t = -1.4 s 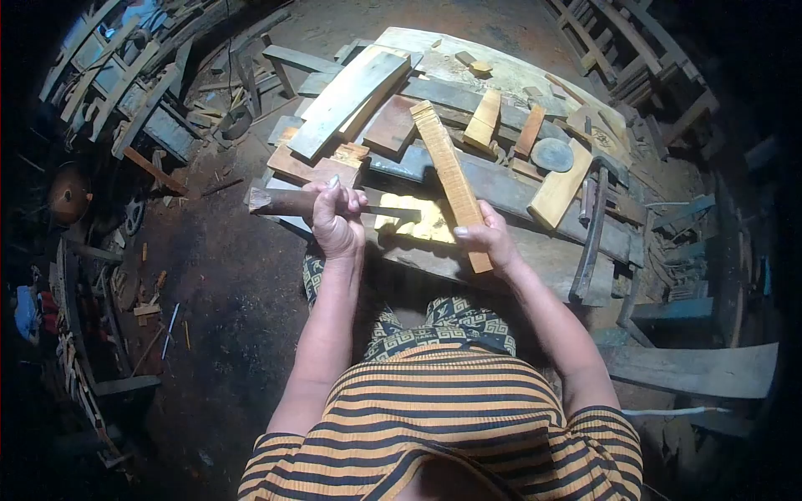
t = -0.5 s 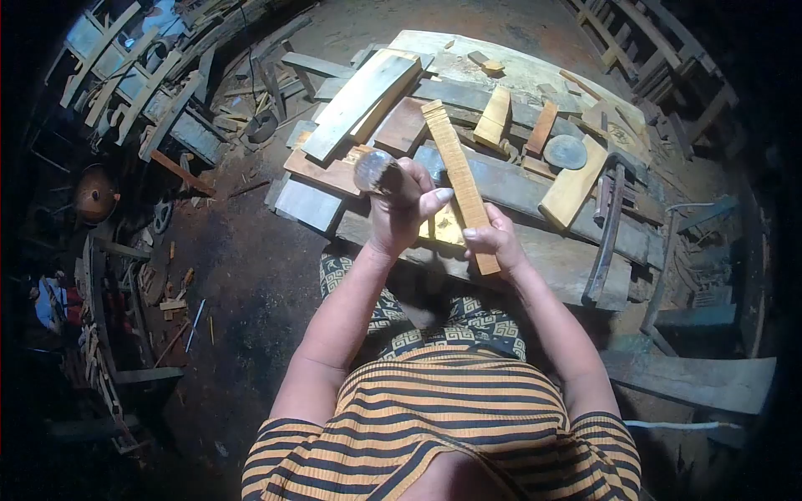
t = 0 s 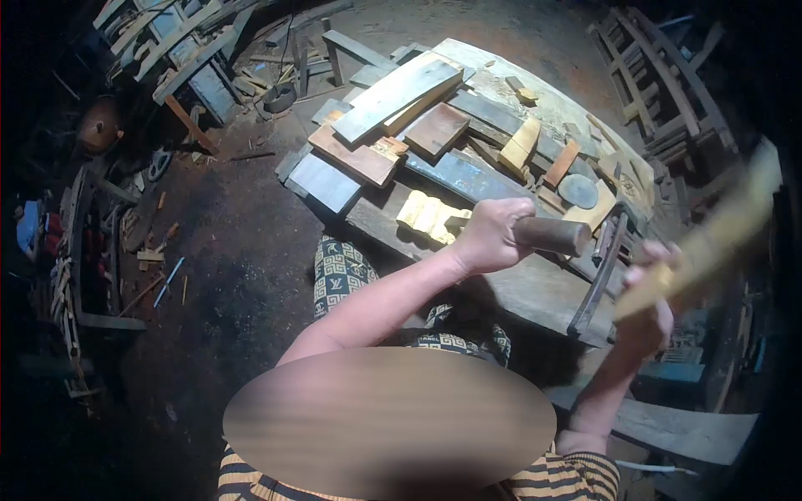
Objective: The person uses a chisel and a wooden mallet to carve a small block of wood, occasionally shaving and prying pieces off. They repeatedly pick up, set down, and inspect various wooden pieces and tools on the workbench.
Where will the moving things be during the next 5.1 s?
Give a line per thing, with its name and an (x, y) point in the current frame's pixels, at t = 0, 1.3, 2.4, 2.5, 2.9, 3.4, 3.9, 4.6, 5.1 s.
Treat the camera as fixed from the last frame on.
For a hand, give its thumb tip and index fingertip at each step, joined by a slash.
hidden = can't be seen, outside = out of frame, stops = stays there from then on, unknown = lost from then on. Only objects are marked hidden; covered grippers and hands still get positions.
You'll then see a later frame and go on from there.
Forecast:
wood-handled chisel: (516, 230) (518, 230) (373, 159) (372, 159) (368, 156) (380, 148) (385, 146) (383, 148) (405, 149)
long wooden stick mallet: (702, 244) (598, 278) (496, 282) (495, 281) (495, 281) (514, 104) outside (396, 88) (506, 223)
left hand: (535, 241)/(527, 223) (536, 235)/(532, 223) (395, 149)/(388, 144) (391, 149)/(385, 144) (384, 146)/(378, 143) (407, 144)/(398, 148) (415, 150)/(406, 156) (415, 153)/(408, 156) (438, 161)/(425, 159)
right hand: (648, 299)/(660, 242) (568, 340)/(599, 309) (484, 328)/(497, 308) (483, 329)/(496, 307) (482, 329)/(498, 304) (536, 239)/(559, 169) (329, 26)/outside (472, 173)/(497, 133) (511, 263)/(538, 234)

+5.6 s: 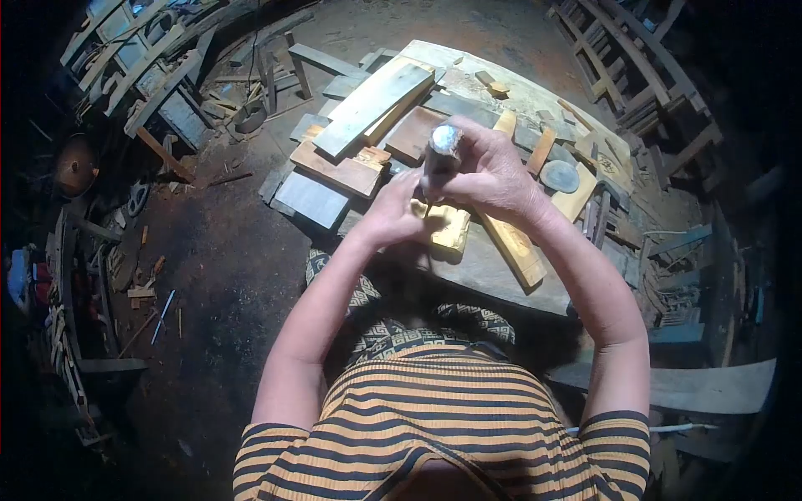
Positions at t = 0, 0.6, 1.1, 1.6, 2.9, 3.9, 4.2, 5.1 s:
wood-handled chisel: (436, 169) (505, 222) (501, 218) (499, 219) (530, 244) (499, 263) (512, 246) (492, 213)
left hand: (440, 223)/(435, 185) (418, 241)/(420, 197) (421, 242)/(420, 200) (423, 242)/(419, 201) (428, 214)/(423, 207) (302, 254)/(299, 261) (299, 292)/(292, 271) (421, 241)/(416, 197)
right hand: (432, 185)/(429, 149) (543, 229)/(542, 210) (527, 243)/(527, 210) (524, 245)/(523, 211) (564, 270)/(568, 243) (511, 293)/(526, 262) (523, 278)/(536, 247) (512, 228)/(516, 194)

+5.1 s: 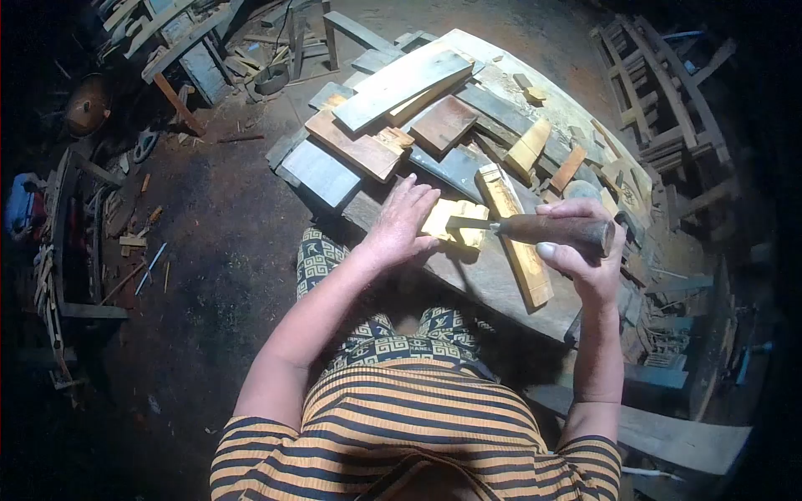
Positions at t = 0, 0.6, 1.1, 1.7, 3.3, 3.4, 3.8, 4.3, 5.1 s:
wood-handled chisel: (524, 228) (519, 211) (525, 220) (529, 214) (529, 223) (528, 223) (523, 223) (442, 159) (512, 233)
long wooden stick mallet: (515, 234) (515, 234) (515, 233) (716, 259) (726, 348) (622, 266) (620, 270) (520, 237) (521, 241)
carved yellow wood block: (446, 220) (427, 214) stops
left hand: (432, 239)/(435, 191) (526, 251)/(519, 167) (539, 230)/(536, 207) (539, 229)/(538, 206) (538, 231)/(541, 213) (537, 231)/(541, 215) (530, 226)/(536, 212) (480, 180)/(467, 170) (442, 228)/(435, 175)
right hand: (544, 250)/(553, 212) (525, 222)/(536, 192) (517, 274)/(538, 242) (650, 298)/(673, 260) (673, 360)/(698, 291) (584, 331)/(611, 279) (591, 326)/(616, 284) (511, 275)/(539, 262) (558, 249)/(570, 233)

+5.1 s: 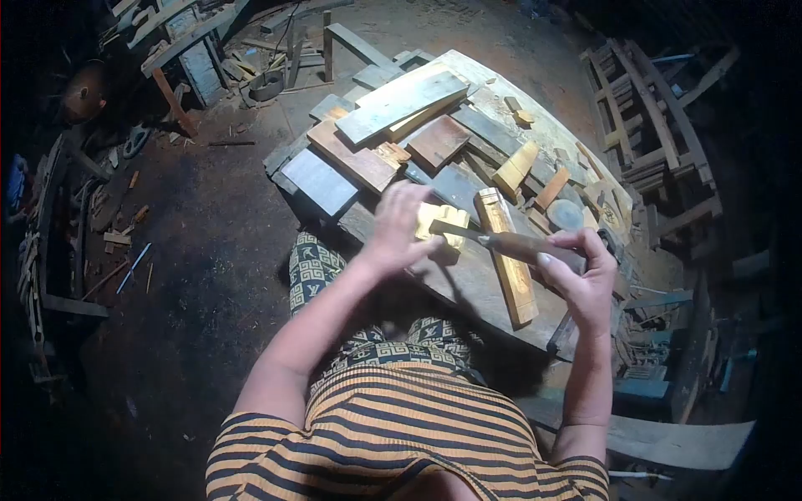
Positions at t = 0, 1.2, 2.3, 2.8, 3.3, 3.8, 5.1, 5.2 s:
wood-handled chisel: (504, 243) (488, 256) (479, 240) (480, 244) (484, 243) (486, 244) (537, 277) (536, 272)
carved yellow wood block: (427, 223) hidden (433, 220) (433, 224) (442, 230) (244, 277) (455, 220) (456, 220)
right hand: (545, 257)/(556, 244) (520, 296)/(523, 267) (480, 285)/(483, 276) (478, 285)/(483, 277) (483, 287)/(487, 271) (481, 289)/(486, 277) (573, 322)/(579, 299) (571, 317)/(576, 294)

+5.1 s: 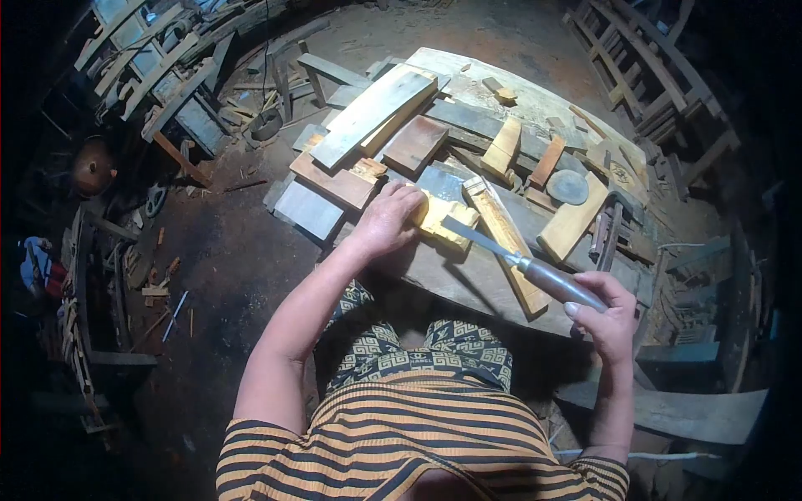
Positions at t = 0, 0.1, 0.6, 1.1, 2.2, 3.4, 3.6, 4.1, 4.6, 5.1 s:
wood-handled chisel: (524, 264) (520, 259) (496, 242) (494, 227) (482, 220) (467, 209) (466, 208) (462, 202) (506, 232) (504, 219)
long wooden stick mallet: (506, 244) (506, 244) (506, 244) (506, 244) (506, 244) (506, 244) (506, 244) (506, 244) (506, 244) (524, 237)
carved yellow wood block: (439, 219) (438, 220) (431, 235) (428, 234) (428, 235) (426, 231) (426, 231) (401, 230) stops
left hand: (414, 229)/(422, 197) (409, 235)/(421, 199) (408, 236)/(426, 204) (407, 236)/(421, 202) (408, 240)/(420, 202) (407, 236)/(419, 204) (407, 236)/(419, 203) (460, 243)/(461, 156) (530, 239)/(527, 220) (521, 228)/(518, 211)
right hand: (573, 308)/(579, 280) (568, 303)/(572, 275) (548, 268)/(547, 241) (543, 223)/(546, 203) (538, 204)/(538, 193) (513, 202)/(506, 175) (514, 199)/(504, 173) (500, 192)/(492, 171) (523, 288)/(542, 254) (526, 292)/(543, 267)

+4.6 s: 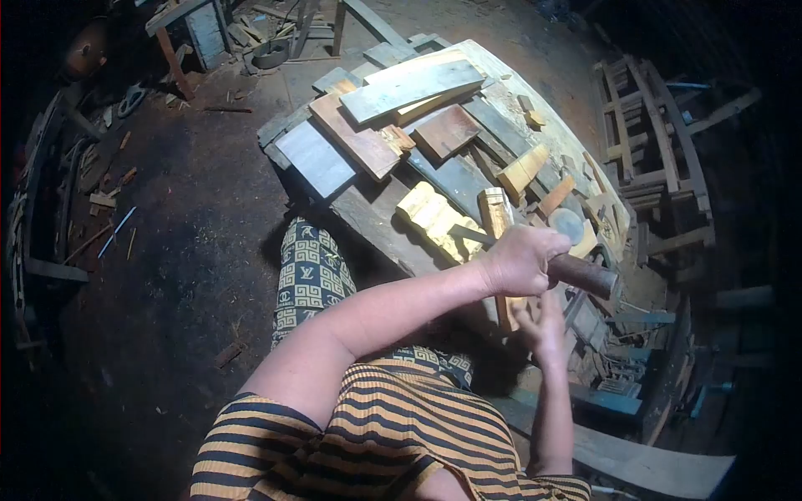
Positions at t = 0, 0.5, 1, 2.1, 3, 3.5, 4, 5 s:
long wooden stick mallet: (505, 261) (528, 260) (626, 289) (610, 292) (640, 296) (685, 387) (605, 298) (607, 297)
left hand: (551, 271)/(557, 254) (551, 260)/(555, 244) (553, 266)/(559, 247) (552, 267)/(560, 247) (541, 259)/(547, 241) (539, 258)/(545, 243) (539, 254)/(546, 239) (533, 258)/(541, 245)
right hand: (516, 307)/(539, 281) (516, 311)/(532, 292) (579, 371)/(607, 331) (564, 367)/(599, 330) (578, 381)/(612, 339) (612, 393)/(645, 351) (568, 371)/(594, 340) (558, 361)/(593, 333)

